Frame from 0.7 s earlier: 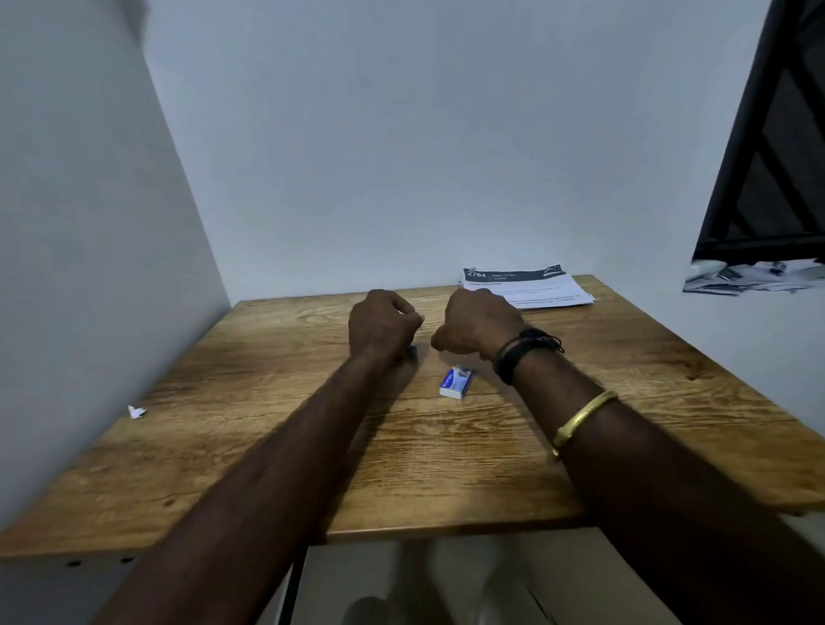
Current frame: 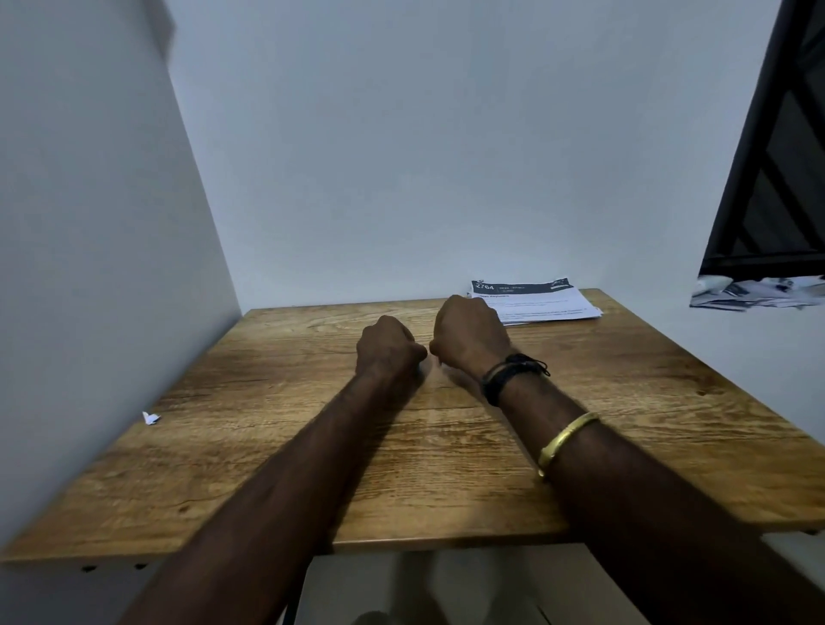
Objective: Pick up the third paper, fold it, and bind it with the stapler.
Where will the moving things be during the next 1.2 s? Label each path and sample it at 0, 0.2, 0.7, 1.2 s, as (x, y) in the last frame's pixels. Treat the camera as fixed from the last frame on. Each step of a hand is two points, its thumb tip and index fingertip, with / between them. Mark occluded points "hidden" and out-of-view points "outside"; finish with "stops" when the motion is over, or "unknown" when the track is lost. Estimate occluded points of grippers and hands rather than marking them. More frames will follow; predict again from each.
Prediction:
left hand: (417, 354)/(416, 354) (418, 349)/(417, 351) (421, 343)/(414, 336) (408, 276)/(384, 234)
right hand: (442, 338)/(443, 333) (436, 328)/(433, 320) (430, 343)/(436, 334) (424, 274)/(447, 229)

